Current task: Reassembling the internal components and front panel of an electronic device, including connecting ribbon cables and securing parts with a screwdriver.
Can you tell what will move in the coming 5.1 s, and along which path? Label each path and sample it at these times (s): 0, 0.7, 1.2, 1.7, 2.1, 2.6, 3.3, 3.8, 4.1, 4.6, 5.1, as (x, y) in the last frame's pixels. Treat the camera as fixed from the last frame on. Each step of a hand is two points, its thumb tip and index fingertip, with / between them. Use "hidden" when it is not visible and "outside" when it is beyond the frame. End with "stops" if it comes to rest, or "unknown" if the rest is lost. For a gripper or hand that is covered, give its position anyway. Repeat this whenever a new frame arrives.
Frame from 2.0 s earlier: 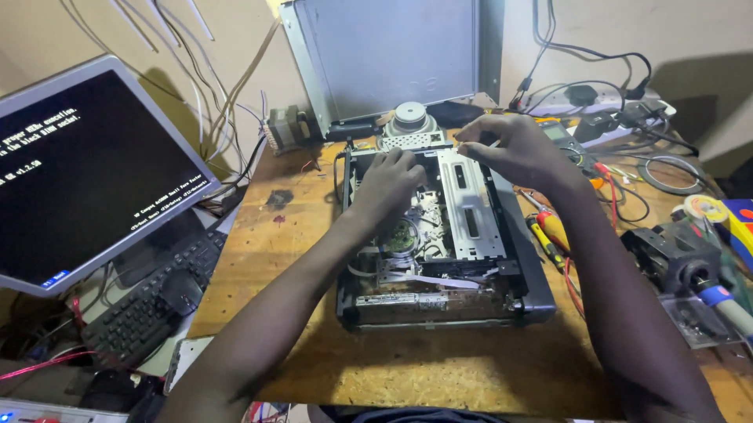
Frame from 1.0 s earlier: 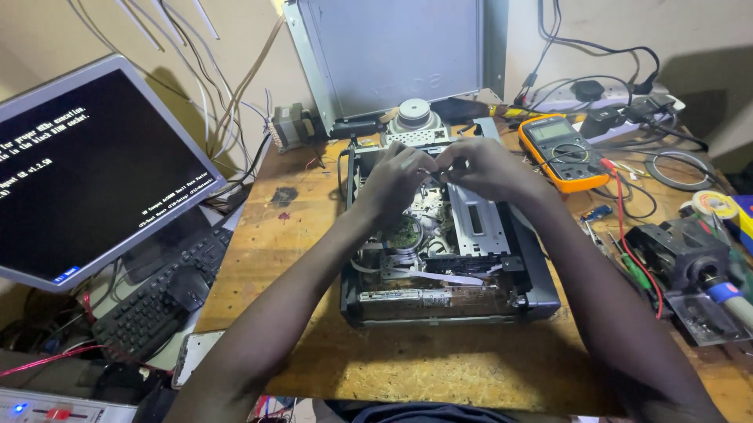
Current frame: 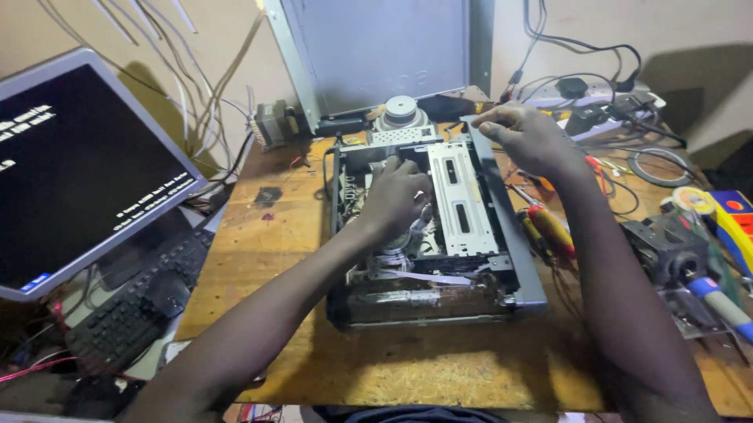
open VCR chassis: (428, 230) (426, 229) (428, 228) (428, 228) (427, 227) (418, 225) (418, 225) (425, 228) (422, 230) (407, 231) (383, 231)
thin grey wire: hidden hidden hidden hidden hidden (448, 150) (427, 129) (422, 140) (424, 142) (428, 146) (444, 168)
left hand: (426, 199)/(425, 198) (430, 217)/(440, 216) (428, 215)/(433, 214) (427, 218)/(433, 219) (417, 192)/(415, 195) (439, 142)/(446, 147) (372, 145)/(387, 152) (398, 157)/(397, 145) (374, 173)/(341, 152) (356, 184)/(353, 172) (349, 182)/(353, 159)
right hand: (483, 130)/(477, 127) (483, 129)/(484, 118) (484, 131)/(483, 122) (482, 132)/(483, 123) (480, 133)/(482, 122) (457, 152)/(445, 135) (465, 112)/(466, 118) (463, 130)/(454, 123) (461, 114)/(454, 108) (479, 126)/(471, 123) (502, 161)/(492, 157)

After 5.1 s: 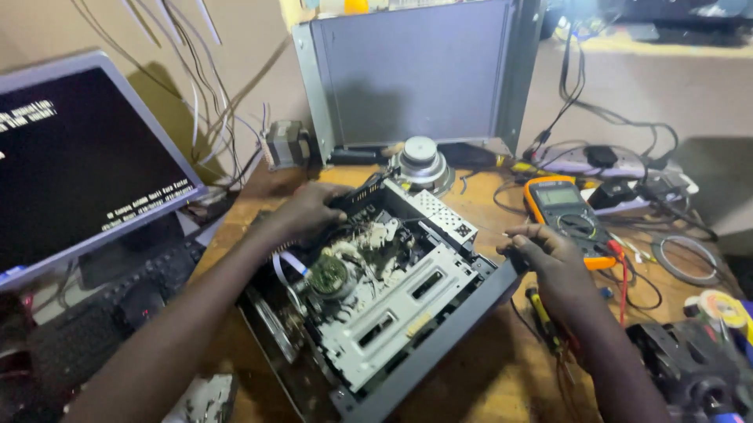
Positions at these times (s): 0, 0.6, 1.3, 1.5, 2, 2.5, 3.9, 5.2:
thin grey wire: (453, 233) (487, 259) (487, 262) (483, 263) hidden hidden hidden hidden
left hand: (348, 227)/(357, 202) (377, 209)/(391, 184) (384, 200)/(400, 183) (423, 209)/(435, 184) (481, 279)/(491, 273) (480, 293)/(487, 296) (480, 266)/(489, 269) (502, 286)/(517, 293)
right hand: (518, 239)/(507, 231) (538, 286)/(526, 275) (528, 294)/(517, 284) (525, 300)/(514, 287) (523, 294)/(508, 306) (509, 301)/(529, 334) (521, 294)/(513, 325) (530, 308)/(515, 320)

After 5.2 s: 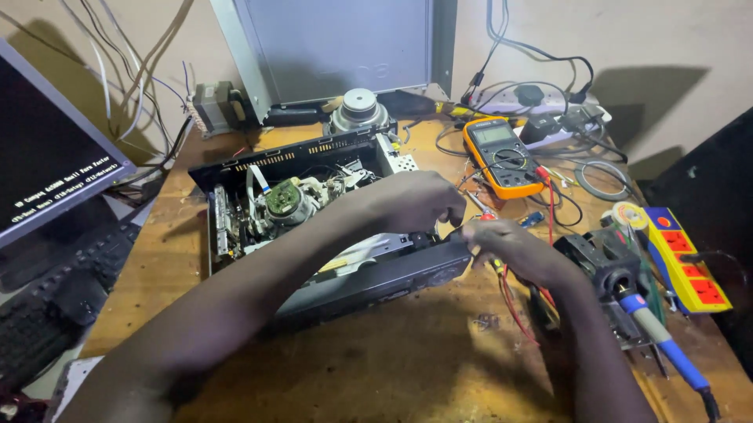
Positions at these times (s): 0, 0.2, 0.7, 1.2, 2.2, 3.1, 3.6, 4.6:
thin grey wire: hidden hidden (413, 183) (439, 199) (462, 198) (462, 203) (460, 211) (461, 210)
left hand: (442, 216)/(457, 221) (411, 140)/(424, 130) (325, 140)/(332, 129) (330, 120)/(344, 106) (328, 140)/(353, 108) (336, 138)/(351, 121) (338, 127)/(341, 131) (324, 134)/(347, 126)
right hand: (468, 233)/(457, 247) (465, 254)/(456, 256) (460, 263)/(448, 254) (460, 256)/(454, 251) (457, 261)/(473, 247) (463, 263)/(480, 241) (452, 271)/(450, 210) (460, 259)/(460, 244)

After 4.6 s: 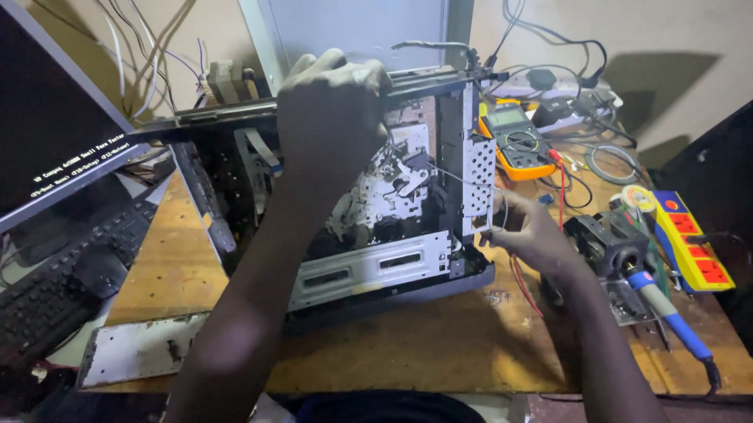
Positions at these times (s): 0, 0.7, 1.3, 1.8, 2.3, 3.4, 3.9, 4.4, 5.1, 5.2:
thin grey wire: (480, 186) (475, 191) (473, 191) (470, 190) (469, 191) (467, 187) (470, 186) (468, 187) (465, 186) (463, 183)
left hand: (356, 102)/(378, 95) (351, 110)/(372, 103) (348, 111)/(369, 105) (347, 107)/(366, 108) (350, 105)/(367, 103) (356, 112)/(370, 106) (348, 103)/(369, 105) (346, 98)/(367, 106) (343, 96)/(368, 97) (342, 99)/(367, 96)
right hand: (478, 233)/(479, 219) (482, 248)/(473, 246) (480, 248)/(472, 249) (474, 248)/(473, 244) (477, 251)/(480, 243) (474, 250)/(460, 247) (469, 249)/(468, 243) (457, 246)/(465, 235) (453, 244)/(458, 224) (455, 243)/(464, 229)

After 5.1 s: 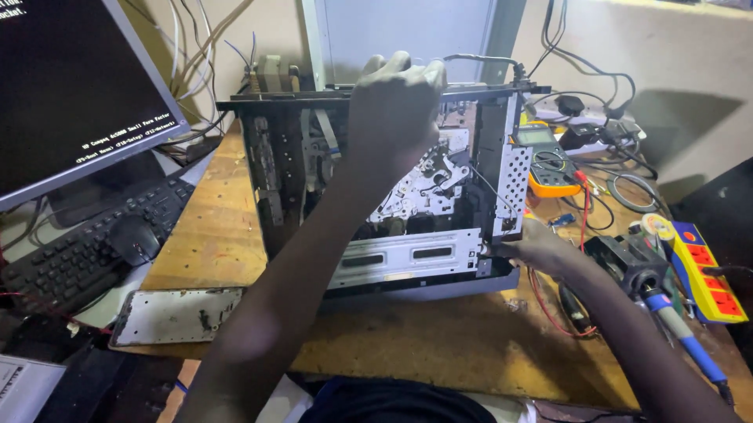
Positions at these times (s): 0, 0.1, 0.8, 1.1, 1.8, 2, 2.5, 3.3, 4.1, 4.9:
thin grey wire: (497, 194) (495, 191) (490, 194) (489, 189) (479, 177) (473, 173) (465, 167) (465, 174) (462, 174) (461, 190)
left hand: (402, 97)/(426, 99) (400, 99)/(424, 98) (402, 98)/(420, 99) (408, 91)/(418, 91) (387, 92)/(419, 75) (396, 100)/(406, 92) (386, 106)/(398, 103) (399, 122)/(397, 118) (409, 132)/(414, 112) (458, 187)/(459, 189)
right hand: (482, 247)/(484, 231) (484, 246)/(489, 236) (481, 240)/(487, 242) (482, 237)/(498, 248) (479, 238)/(469, 232) (492, 233)/(492, 231) (489, 225)/(488, 219) (507, 239)/(483, 222) (473, 188)/(482, 187) (466, 202)/(465, 195)

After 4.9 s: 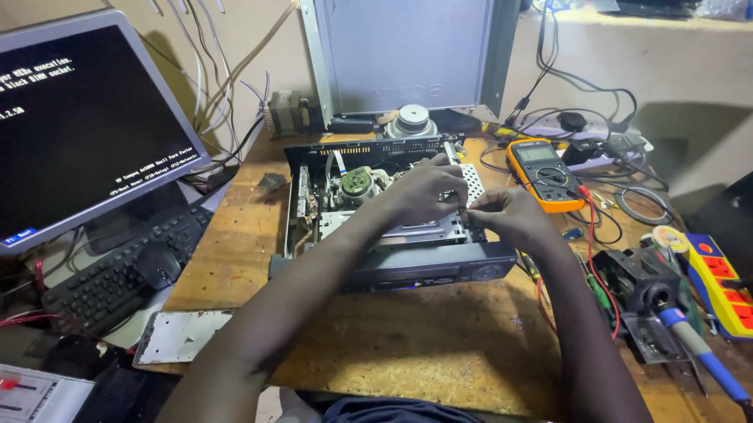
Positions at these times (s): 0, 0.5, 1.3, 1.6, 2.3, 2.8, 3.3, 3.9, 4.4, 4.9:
left hand: (460, 205)/(461, 206) (459, 209)/(463, 218) (463, 214)/(458, 212) (469, 215)/(467, 216) (469, 217)/(454, 217) (470, 204)/(457, 210) (467, 205)/(461, 207) (468, 204)/(465, 203) (465, 203)/(464, 201) (441, 215)/(436, 207)

